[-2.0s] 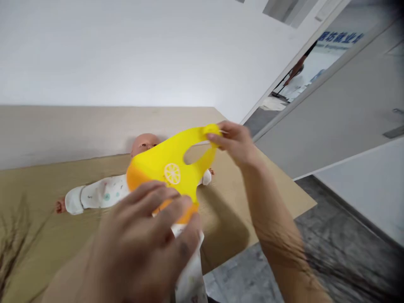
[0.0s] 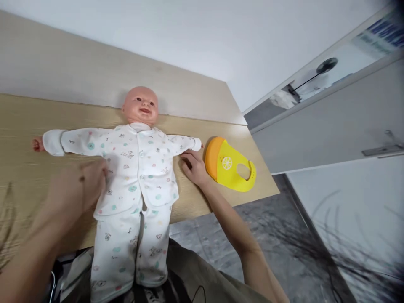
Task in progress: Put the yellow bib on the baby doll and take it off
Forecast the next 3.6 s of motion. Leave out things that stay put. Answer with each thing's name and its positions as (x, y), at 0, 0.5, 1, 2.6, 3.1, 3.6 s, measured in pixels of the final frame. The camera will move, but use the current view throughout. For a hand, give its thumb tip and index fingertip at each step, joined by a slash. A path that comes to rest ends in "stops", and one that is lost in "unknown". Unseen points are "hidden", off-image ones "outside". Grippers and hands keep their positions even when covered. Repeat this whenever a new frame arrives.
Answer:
baby doll in white pajamas: (138, 173) (138, 173) (138, 173) (136, 151) stops
right hand: (183, 163)/(180, 160) (190, 145)/(191, 138) (172, 159)/(165, 141) (189, 123)/(190, 124) (193, 125)/(193, 125) (173, 170)/(176, 155)

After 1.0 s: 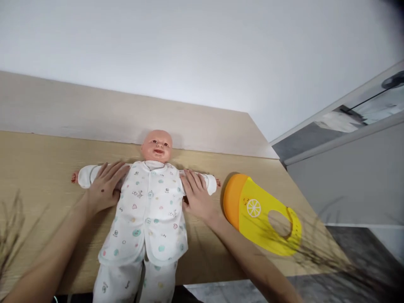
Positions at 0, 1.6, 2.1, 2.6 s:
baby doll in white pajamas: (150, 210) (151, 182) stops
right hand: (186, 195)/(179, 175) (205, 158)/(206, 157) (209, 160)/(210, 158) (185, 208)/(189, 192)

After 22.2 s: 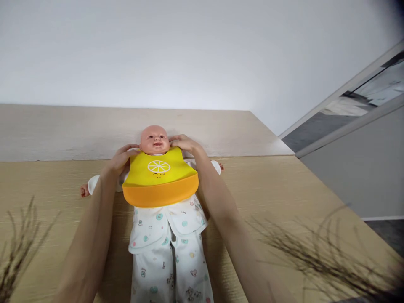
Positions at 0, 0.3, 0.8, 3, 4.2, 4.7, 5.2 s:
left hand: (141, 153)/(141, 148) (142, 154)/(139, 143) (140, 154)/(138, 147) (128, 156)/(124, 149) (98, 197)/(93, 199) (94, 186)/(90, 185) (129, 243)/(134, 222)
right hand: (170, 147)/(166, 144) (175, 153)/(169, 142) (174, 149)/(170, 140) (187, 148)/(185, 147) (214, 171)/(216, 171) (214, 166)/(216, 168) (199, 194)/(196, 192)

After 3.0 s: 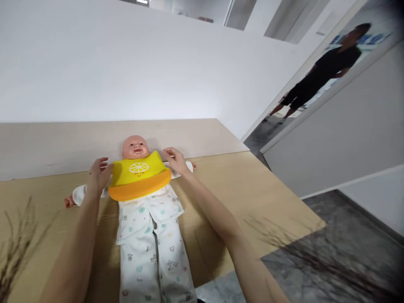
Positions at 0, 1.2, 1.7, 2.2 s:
left hand: (113, 165)/(109, 160) (85, 205)/(80, 209) (80, 196)/(76, 196) (117, 243)/(121, 224)
right hand: (163, 154)/(162, 154) (189, 171)/(191, 171) (188, 167)/(190, 169) (176, 191)/(174, 189)

